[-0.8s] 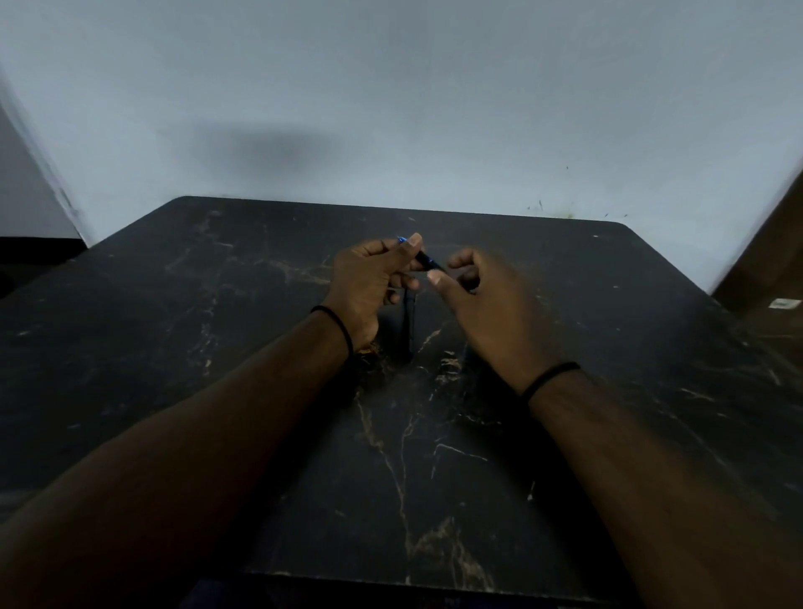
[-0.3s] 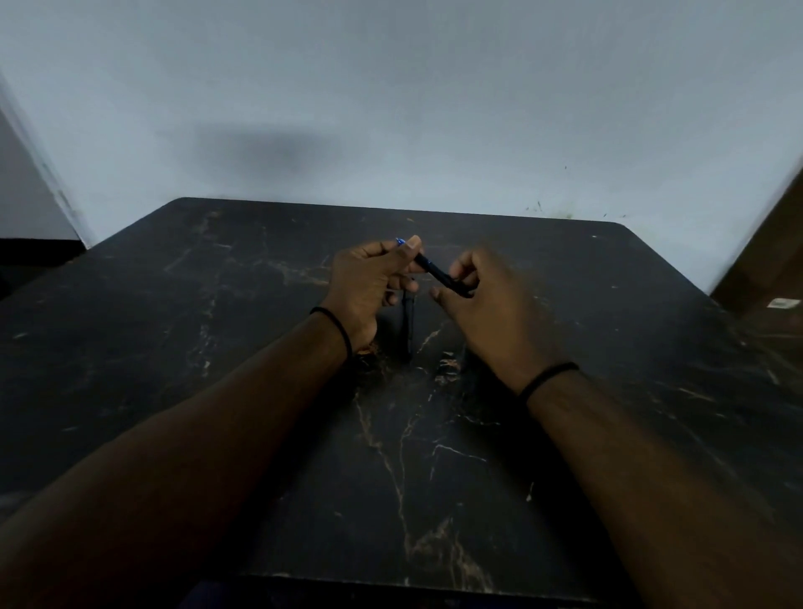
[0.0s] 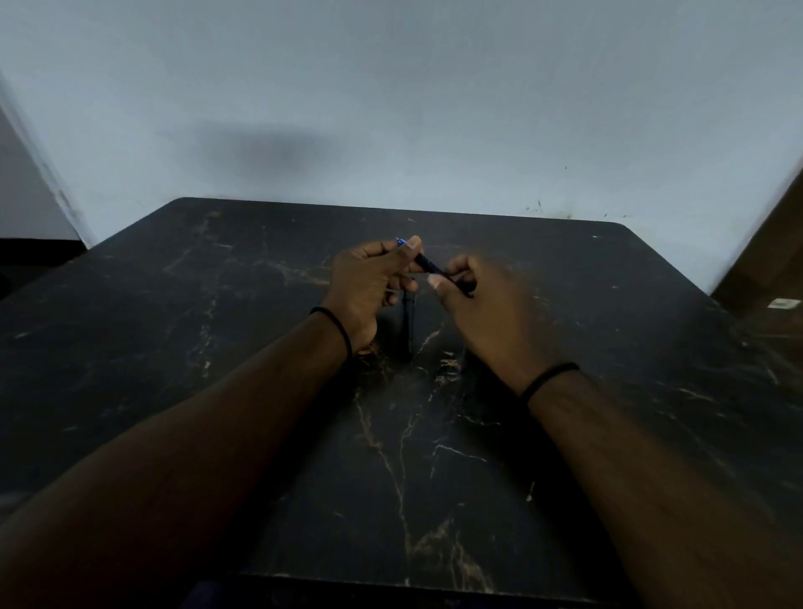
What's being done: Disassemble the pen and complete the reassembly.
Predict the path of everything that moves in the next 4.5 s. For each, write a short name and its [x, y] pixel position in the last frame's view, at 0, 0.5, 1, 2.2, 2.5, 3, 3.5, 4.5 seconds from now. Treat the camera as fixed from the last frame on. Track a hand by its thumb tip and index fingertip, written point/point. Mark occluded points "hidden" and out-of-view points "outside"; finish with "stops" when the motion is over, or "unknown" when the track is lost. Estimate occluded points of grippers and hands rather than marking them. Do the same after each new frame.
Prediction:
black pen with blue tip: [435, 269] [436, 272] [435, 271] [430, 269] [426, 273] [439, 267] [441, 267] [421, 280]
black pen cap: hidden hidden hidden hidden [361, 252] [371, 243] [375, 244] [390, 251]
left hand: [413, 244]/[414, 258] [413, 244]/[415, 256] [418, 244]/[424, 252] [344, 284]/[327, 285] [358, 236]/[367, 257] [366, 241]/[381, 244] [371, 240]/[385, 243] [377, 245]/[400, 252]
right hand: [434, 276]/[446, 283] [431, 290]/[448, 283] [434, 283]/[447, 295] [429, 277]/[437, 292] [427, 279]/[434, 301] [446, 270]/[442, 272] [449, 269]/[444, 266] [423, 282]/[424, 292]

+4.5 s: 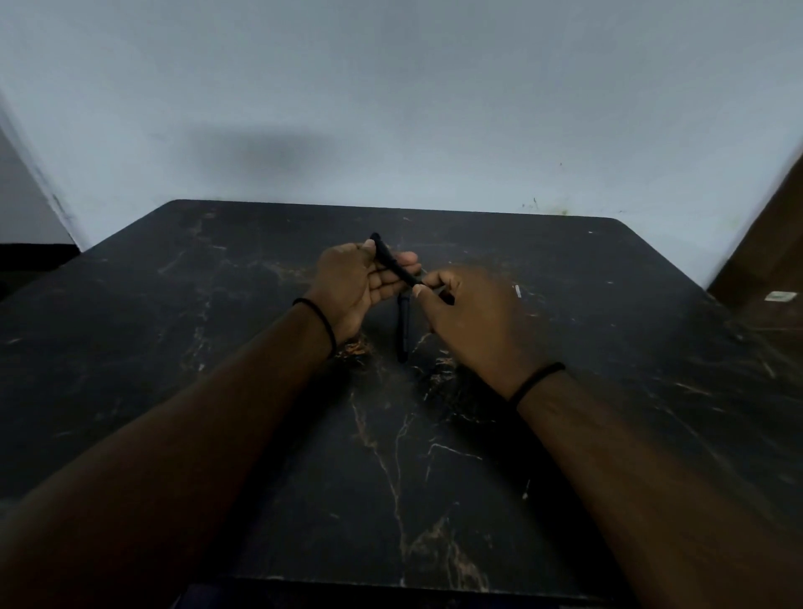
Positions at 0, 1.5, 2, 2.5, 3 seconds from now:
black pen with blue tip: [415, 279] [421, 304] [415, 312] [414, 318] [413, 319]
black pen cap: [384, 250] [421, 286] [418, 291] stops
left hand: [371, 244]/[394, 251] [386, 270]/[386, 285] stops
right hand: [418, 280]/[418, 291] [422, 303]/[447, 324] [418, 298]/[436, 318] [416, 294]/[430, 311] [419, 287]/[434, 315]

